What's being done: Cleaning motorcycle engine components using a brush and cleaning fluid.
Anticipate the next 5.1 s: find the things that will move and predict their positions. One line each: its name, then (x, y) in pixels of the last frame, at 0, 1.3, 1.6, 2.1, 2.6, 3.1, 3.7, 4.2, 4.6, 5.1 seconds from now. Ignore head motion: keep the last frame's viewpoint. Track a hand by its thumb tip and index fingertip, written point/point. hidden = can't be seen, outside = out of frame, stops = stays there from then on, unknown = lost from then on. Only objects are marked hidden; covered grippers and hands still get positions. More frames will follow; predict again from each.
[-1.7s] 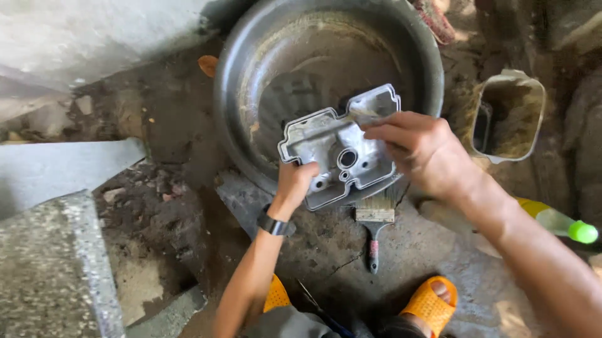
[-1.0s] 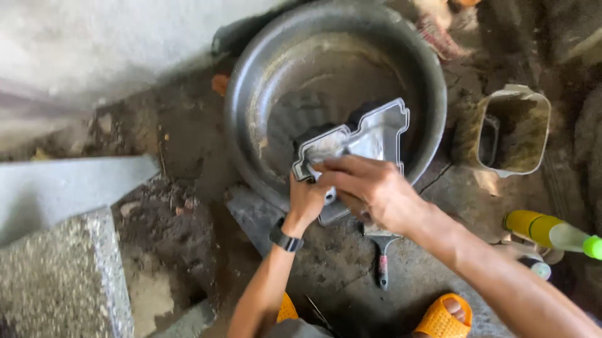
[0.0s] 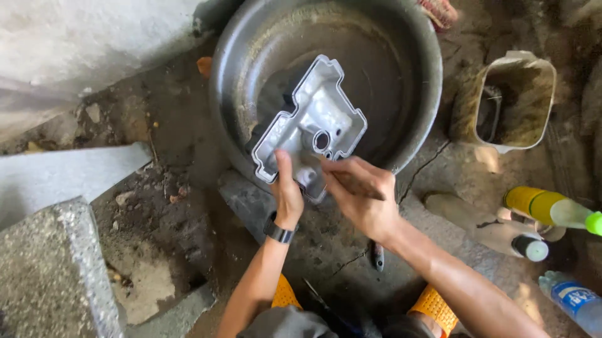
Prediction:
metal engine valve cover: (309, 130) (286, 122) (287, 120) (295, 130) (292, 137) (297, 136) (319, 147) (334, 155) stops
wooden-handled paintbrush: (346, 178) (359, 178) (350, 200) (395, 123) (387, 165) (380, 169) (439, 71) (468, 130) (365, 168) (454, 104)
left hand: (277, 155)/(288, 144) (274, 159)/(278, 162) (272, 159)/(276, 161) (279, 166)/(285, 166) (272, 171)/(277, 168) (279, 171)/(284, 164) (292, 175)/(297, 179) (304, 178)/(310, 184) stops
right hand: (323, 177)/(322, 167) (385, 180)/(368, 154) (368, 201)/(357, 181) (387, 130)/(394, 115) (377, 172)/(388, 158) (386, 175)/(383, 174) (404, 75)/(418, 49) (441, 126)/(453, 110) (347, 164)/(352, 160) (425, 97)/(433, 87)

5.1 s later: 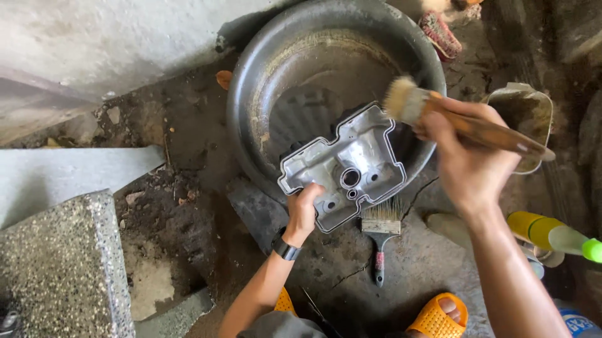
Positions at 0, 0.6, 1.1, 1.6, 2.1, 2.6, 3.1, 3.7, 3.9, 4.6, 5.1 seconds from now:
metal engine valve cover: (344, 168) (327, 146) (349, 132) (337, 142) (314, 143) (325, 132) (324, 131) (331, 131) (321, 125) (332, 131) (335, 129)
wooden-handled paintbrush: (461, 122) (409, 174) (423, 143) (426, 110) (485, 129) (400, 156) (396, 156) (329, 160) (341, 173) (359, 192) (351, 188)
left hand: (316, 186)/(320, 191) (300, 175)/(305, 176) (340, 204)/(323, 149) (315, 157)/(310, 138) (287, 159)/(284, 153) (306, 158)/(296, 139) (306, 160)/(299, 147) (304, 164)/(294, 146) (291, 156)/(284, 141) (303, 166)/(294, 151) (312, 157)/(308, 150)
right hand: (434, 115)/(442, 106) (400, 160)/(390, 163) (393, 131)/(386, 133) (401, 110)/(399, 98) (485, 135)/(494, 129) (388, 151)/(384, 142) (409, 149)/(372, 158) (330, 181)/(322, 157) (340, 186)/(332, 166) (345, 194)/(337, 180) (351, 198)/(345, 187)

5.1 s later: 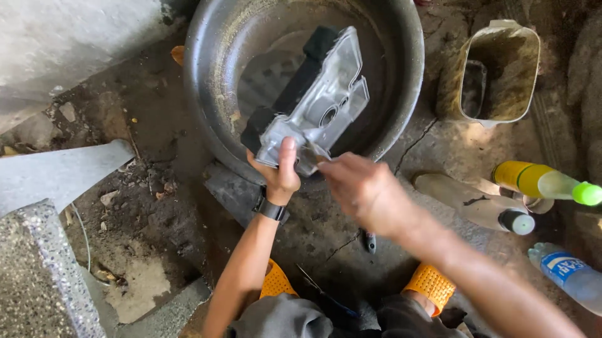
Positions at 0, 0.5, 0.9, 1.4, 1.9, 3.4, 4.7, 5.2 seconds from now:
metal engine valve cover: (309, 105) (313, 100) (301, 102) (313, 104) (315, 109) (287, 114) (295, 134) (304, 129)
wooden-handled paintbrush: (331, 169) (327, 182) (351, 168) (350, 149) (348, 153) (358, 136) (343, 140) (338, 145)
left hand: (287, 139)/(283, 132) (290, 138)/(268, 114) (286, 142)/(265, 122) (295, 146)/(283, 123) (299, 149)/(288, 126) (264, 137)/(265, 136) (274, 163)/(271, 153) (284, 162)/(275, 137)
right hand: (331, 180)/(324, 168) (317, 180)/(307, 163) (342, 169)/(336, 158) (348, 138)/(345, 136) (349, 144)/(346, 142) (353, 144)/(343, 124) (342, 151)/(329, 132) (343, 153)/(331, 139)

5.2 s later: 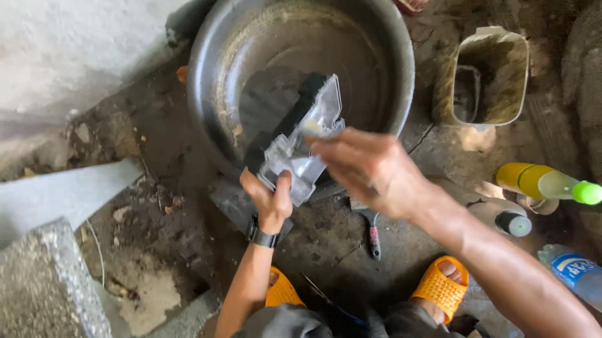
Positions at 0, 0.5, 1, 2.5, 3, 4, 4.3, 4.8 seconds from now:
metal engine valve cover: (297, 141) (291, 143) (295, 143) (313, 161) (324, 167) (324, 169) (323, 168) (315, 158)
wooden-handled paintbrush: (329, 155) (402, 124) (343, 142) (349, 144) (316, 162) (302, 169) (308, 176) (310, 183)
left hand: (280, 173)/(270, 149) (274, 170)/(269, 158) (284, 171)/(272, 143) (281, 165)/(286, 164) (288, 166)/(297, 162) (288, 166)/(299, 161) (292, 168)/(300, 164) (287, 163)/(292, 158)
right hand: (335, 162)/(322, 150) (388, 127)/(384, 111) (331, 143)/(324, 128) (355, 164)/(329, 141) (308, 163)/(300, 152) (300, 180)/(284, 164) (309, 183)/(298, 169) (305, 186)/(299, 176)

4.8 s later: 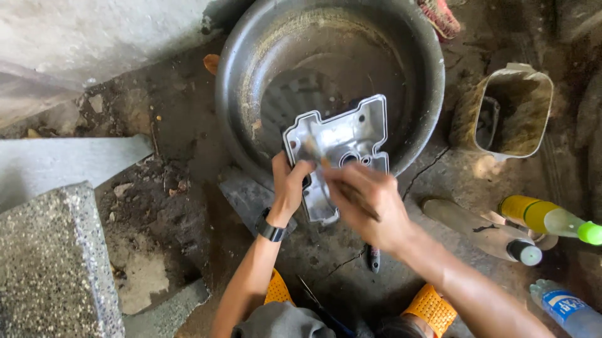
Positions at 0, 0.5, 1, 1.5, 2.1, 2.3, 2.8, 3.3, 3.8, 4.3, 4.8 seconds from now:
metal engine valve cover: (339, 158) (325, 142) (322, 132) (322, 129) (325, 120) (311, 126) (320, 138) (327, 141) (319, 145) (312, 148) (318, 145)
wooden-handled paintbrush: (339, 180) (397, 196) (361, 160) (370, 158) (354, 163) (385, 190) (379, 181) (367, 180) (395, 166) (421, 172) (360, 177)
left hand: (311, 159)/(315, 154) (272, 144)/(289, 130) (306, 167)/(292, 140) (309, 165)/(292, 136) (311, 161)/(293, 133) (291, 164)/(284, 141) (260, 139)/(286, 121) (272, 142)/(292, 132) (265, 147)/(288, 139) (283, 159)/(280, 152) (302, 170)/(294, 147)
right hand: (333, 182)/(329, 171) (383, 197)/(387, 176) (338, 157)/(344, 147) (340, 152)/(346, 151) (338, 162)/(343, 158) (367, 190)/(368, 177) (378, 208)/(359, 180) (367, 203)/(343, 185) (397, 185)/(383, 169) (400, 170)/(398, 157) (363, 199)/(352, 181)

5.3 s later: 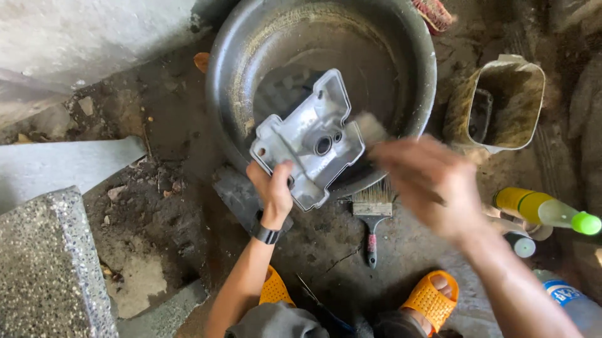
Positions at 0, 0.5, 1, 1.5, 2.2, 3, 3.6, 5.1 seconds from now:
metal engine valve cover: (308, 142) (345, 151) (338, 148) (285, 114) (292, 141) (304, 146) (307, 169) (309, 141)
wooden-handled paintbrush: (395, 158) (462, 156) (502, 169) (474, 189) (444, 198) (458, 202) (441, 203) (417, 208)
left hand: (285, 164)/(283, 161) (312, 171)/(306, 144) (336, 161)/(339, 150) (254, 133)/(251, 130) (258, 155)/(248, 131) (266, 155)/(267, 146) (268, 161)/(271, 165) (249, 145)/(266, 130)
right hand: (383, 163)/(378, 151) (437, 157)/(436, 143) (482, 163)/(484, 148) (453, 185)/(455, 169) (426, 197)/(425, 182) (438, 201)/(439, 185) (422, 202)/(421, 188) (401, 209)/(399, 196)

